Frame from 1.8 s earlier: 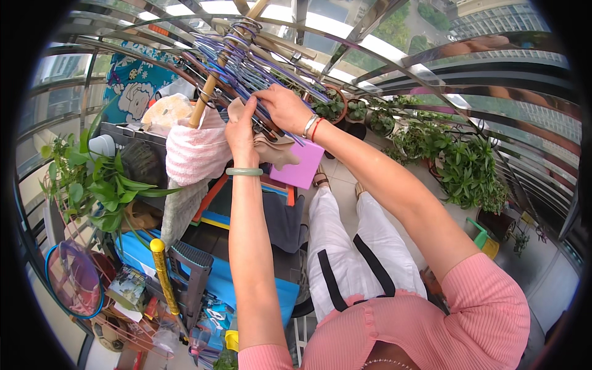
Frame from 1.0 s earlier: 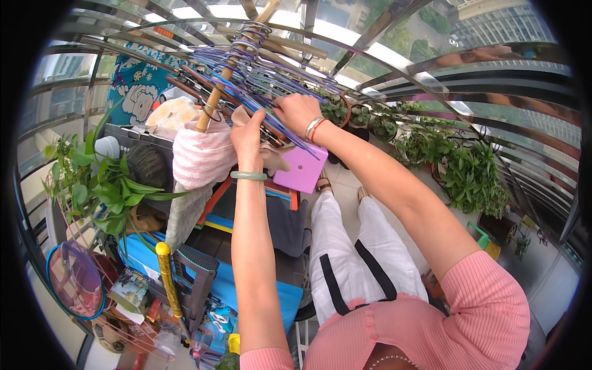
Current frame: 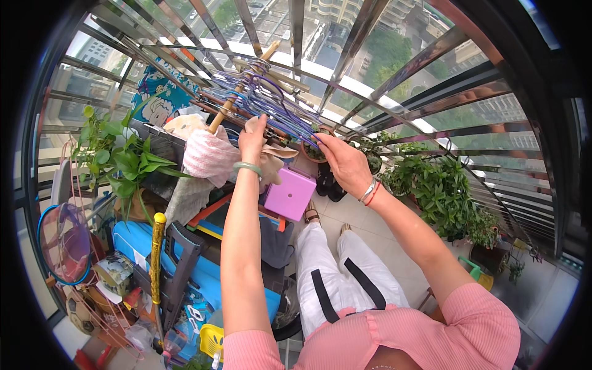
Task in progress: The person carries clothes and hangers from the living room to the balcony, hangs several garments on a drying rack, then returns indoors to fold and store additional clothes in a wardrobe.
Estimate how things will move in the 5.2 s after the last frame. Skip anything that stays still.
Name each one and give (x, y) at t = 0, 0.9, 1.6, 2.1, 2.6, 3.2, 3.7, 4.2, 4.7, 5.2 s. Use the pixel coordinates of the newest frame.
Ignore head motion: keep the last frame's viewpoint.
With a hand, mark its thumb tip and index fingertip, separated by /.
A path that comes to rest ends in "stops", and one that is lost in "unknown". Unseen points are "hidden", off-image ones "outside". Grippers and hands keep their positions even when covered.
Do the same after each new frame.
beige underwear: (270, 163) (380, 265) hidden hidden hidden hidden hidden hidden hidden hidden
thin blue wire hanger: (278, 109) (334, 163) hidden hidden hidden hidden hidden hidden hidden hidden
left hand: (263, 116)/(253, 128) (407, 196)/(396, 178) unknown
right hand: (323, 148)/(319, 135) (415, 246)/(416, 203) unknown

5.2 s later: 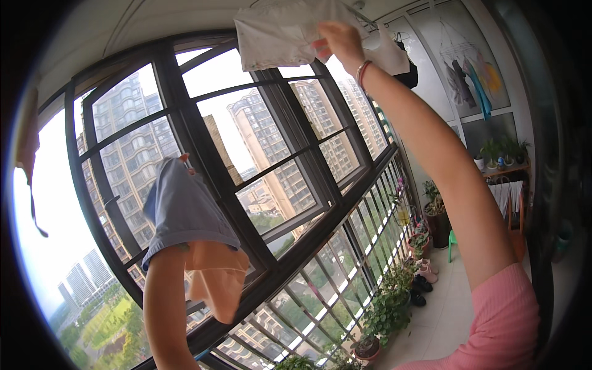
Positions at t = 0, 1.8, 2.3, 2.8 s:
beige underwear: (220, 279) (358, 191) (434, 169) (432, 142)
light blue underwear: (183, 211) (315, 177) (365, 153) (374, 145)
white patterned underwear: (287, 35) (374, 131) (429, 136) (435, 116)
left hand: (176, 167)/(182, 156) (340, 129)/(344, 133) (403, 119)/(398, 117) (404, 104)/(405, 111)
right hand: (317, 27)/(316, 27) (354, 118)/(355, 126) (405, 131)/(392, 132) (413, 122)/(409, 128)

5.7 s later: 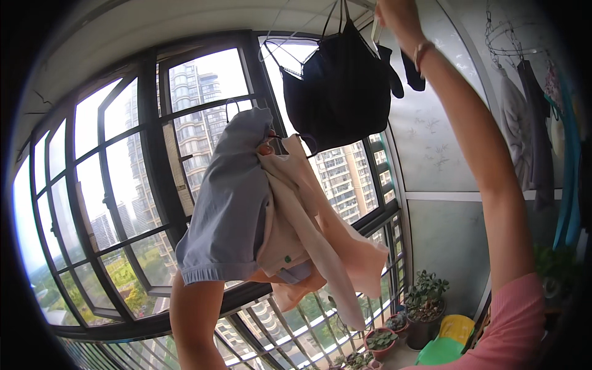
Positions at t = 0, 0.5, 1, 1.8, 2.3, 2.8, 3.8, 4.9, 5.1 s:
black bra on a gray hanger: (340, 91) (303, 98) (293, 73) outside hidden hidden hidden hidden hidden
right hand: outside/(360, 4) outside outside outside unknown

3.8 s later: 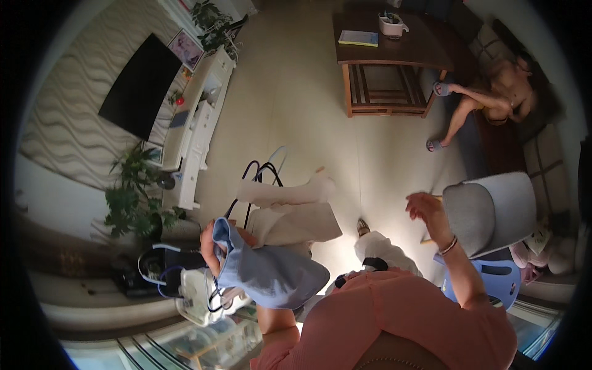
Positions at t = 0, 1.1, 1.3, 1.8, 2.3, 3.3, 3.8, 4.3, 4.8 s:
light blue underwear: (268, 271) (233, 17) (237, 9) outside outside outside (204, 3) (185, 13) (169, 23)
white patterned underwear: (294, 225) (247, 13) (250, 6) outside outside outside (207, 1) (189, 11) (172, 20)
cream bra on a dark hanger: (282, 192) (246, 9) (250, 3) outside outside outside (204, 2) (188, 11) (171, 20)
black bra on a gray hanger: (266, 176) (242, 6) (246, 1) outside outside outside (203, 3) (186, 12) (170, 21)
left hand: (227, 229)/(206, 224) (219, 9)/(216, 12) (226, 5)/(224, 7) outside outside outside (199, 4)/(197, 7) (183, 14)/(183, 15) (166, 23)/(167, 24)
right hand: (416, 196)/(409, 199) outside outside outside outside outside outside (188, 7)/(186, 10) (169, 22)/(168, 24)

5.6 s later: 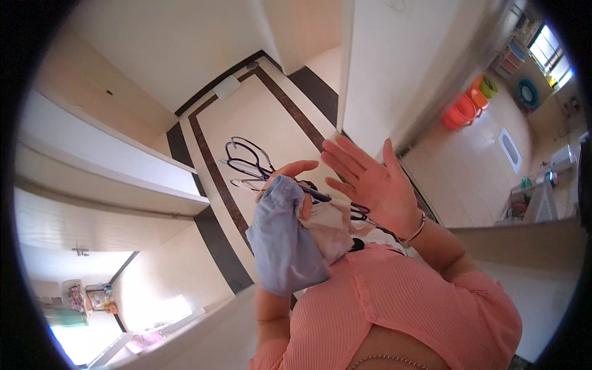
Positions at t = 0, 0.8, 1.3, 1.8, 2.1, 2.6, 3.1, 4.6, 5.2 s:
light blue underwear: (283, 240) (242, 30) outside outside outside outside outside outside outside
white patterned underwear: (328, 233) (261, 16) outside outside outside outside outside outside outside
cream bra on a dark hanger: (338, 213) (269, 11) outside outside outside outside outside stops
black bra on a gray hanger: (316, 194) (265, 9) outside outside outside outside outside stops
left hand: (281, 172)/(305, 168) outside/(270, 5) outside outside outside outside outside outside outside
right hand: (389, 139)/(337, 138) outside outside outside outside outside outside stops

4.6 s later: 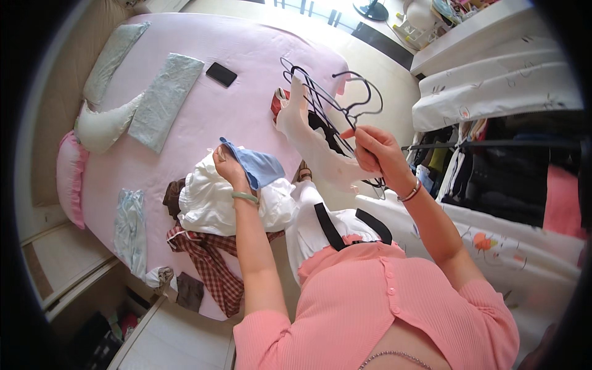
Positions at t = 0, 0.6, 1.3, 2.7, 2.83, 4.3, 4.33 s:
beige underwear: hidden (239, 157) (349, 11) hidden hidden hidden hidden
light blue underwear: (256, 166) (246, 124) (246, 124) hidden hidden hidden hidden
white patterned underwear: (276, 199) (266, 176) (266, 176) hidden hidden hidden hidden
cream bra on a dark hanger: (314, 143) (298, 81) (383, 7) outside outside hidden hidden
black bra on a gray hanger: (322, 125) (291, 59) outside outside outside hidden hidden
left hand: (223, 145)/(226, 146) (212, 129)/(213, 130) outside outside outside unknown
right hand: (361, 132)/(344, 140) (324, 69)/(312, 80) outside/(385, 3) outside outside unknown

